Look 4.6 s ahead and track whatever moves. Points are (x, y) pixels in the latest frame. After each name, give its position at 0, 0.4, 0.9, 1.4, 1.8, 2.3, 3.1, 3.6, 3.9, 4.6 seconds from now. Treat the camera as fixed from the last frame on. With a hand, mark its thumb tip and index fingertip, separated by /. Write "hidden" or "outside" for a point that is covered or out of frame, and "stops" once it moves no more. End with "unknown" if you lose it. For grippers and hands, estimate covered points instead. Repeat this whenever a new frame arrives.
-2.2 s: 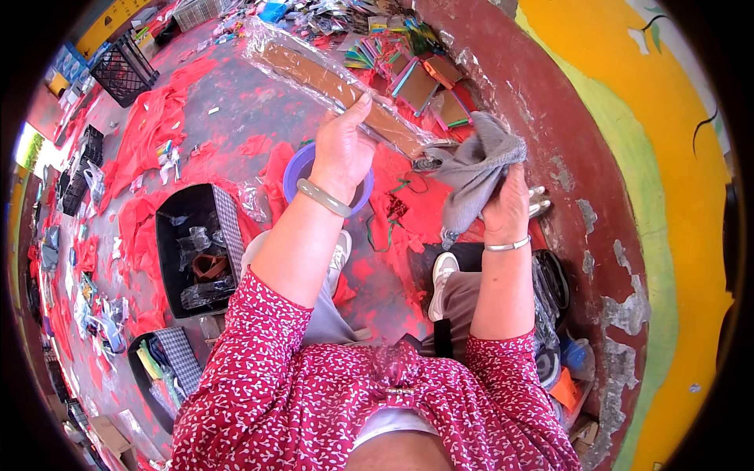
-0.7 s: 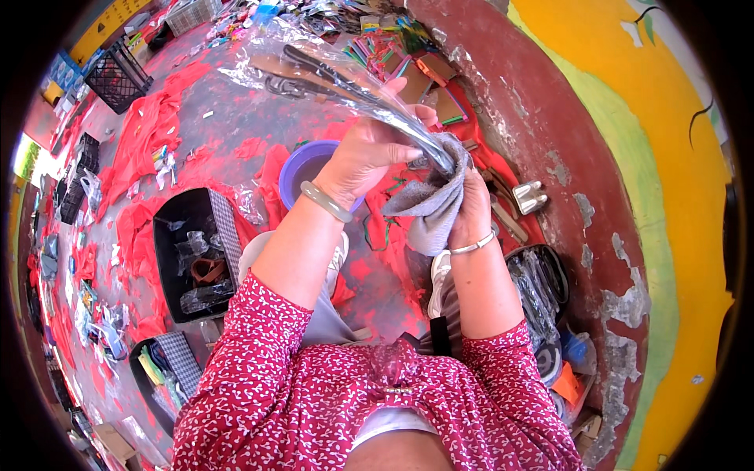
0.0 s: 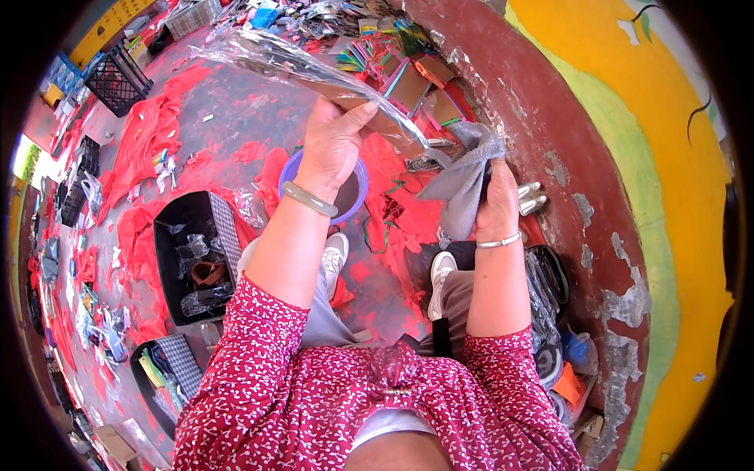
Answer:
brown belt in clear plastic wrapper: (324, 84) (368, 91) (368, 93) (343, 93) (362, 91) (384, 95) (370, 91) (385, 105) (359, 88) (368, 105)
gray cleaning cloth: (465, 174) (427, 179) (435, 172) (475, 173) (430, 176) (442, 177) (432, 177) (435, 173) (463, 181) (412, 179)
left hand: (372, 104)/(364, 84) (409, 131)/(398, 107) (405, 127)/(396, 104) (371, 109)/(362, 86) (395, 129)/(392, 93) (411, 150)/(419, 108) (411, 142)/(392, 99) (412, 136)/(403, 105) (390, 118)/(372, 81) (394, 119)/(392, 111)
right hand: (491, 144)/(472, 134) (430, 171)/(429, 153) (432, 169)/(435, 153) (497, 157)/(492, 138) (435, 167)/(429, 148) (457, 156)/(454, 140) (435, 167)/(437, 147) (446, 171)/(451, 152) (481, 165)/(476, 144) (419, 180)/(420, 162)

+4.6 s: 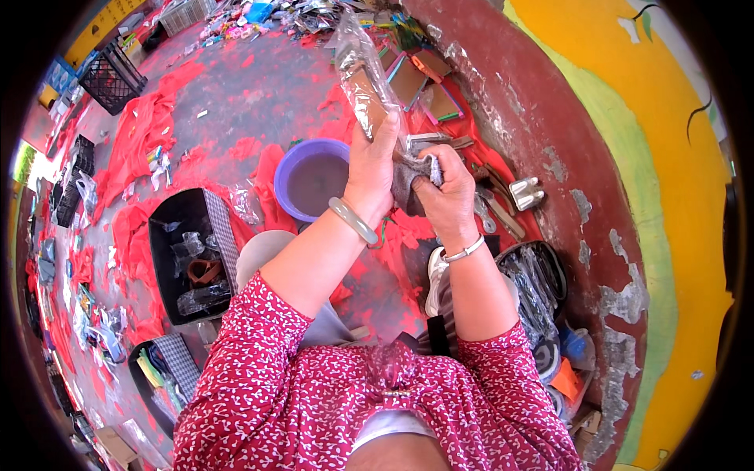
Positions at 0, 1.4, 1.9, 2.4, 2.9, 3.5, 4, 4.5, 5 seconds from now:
brown belt in clear plastic wrapper: (369, 100) (368, 79) (345, 85) (358, 105) (317, 106) (351, 96) (354, 105) (369, 87) (373, 96)
gray cleaning cloth: (412, 177) (409, 183) (429, 172) (418, 182) (463, 169) (429, 180) (465, 168) (443, 187) (448, 166)
left hand: (395, 114)/(393, 107) (392, 109)/(377, 95) (369, 100)/(363, 92) (378, 102)/(382, 107) (336, 89)/(336, 96) (409, 120)/(403, 106) (392, 116)/(386, 100) (421, 139)/(415, 106) (428, 148)/(427, 119)
right hand: (419, 178)/(422, 159) (425, 179)/(425, 162) (431, 168)/(437, 134) (424, 161)/(420, 144) (480, 152)/(480, 133) (441, 154)/(438, 142) (498, 140)/(486, 127) (446, 161)/(439, 152) (460, 157)/(460, 144)

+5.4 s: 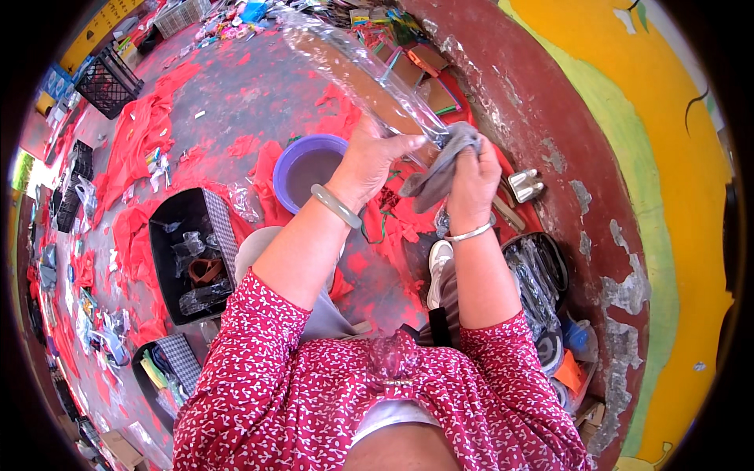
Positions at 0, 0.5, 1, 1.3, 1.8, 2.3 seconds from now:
brown belt in clear plastic wrapper: (369, 89) (353, 84) (359, 87) (348, 91) (362, 83) (340, 86)
gray cleaning cloth: (445, 165) (431, 171) (443, 175) (483, 165) (439, 167) (472, 157)
left hand: (419, 134)/(412, 104) (404, 119)/(395, 94) (416, 130)/(410, 101) (392, 117)/(381, 93) (420, 134)/(408, 102) (383, 111)/(372, 91)
right hand: (462, 142)/(456, 133) (438, 151)/(437, 133) (457, 146)/(458, 136) (518, 137)/(506, 125) (447, 149)/(450, 135) (500, 129)/(479, 117)

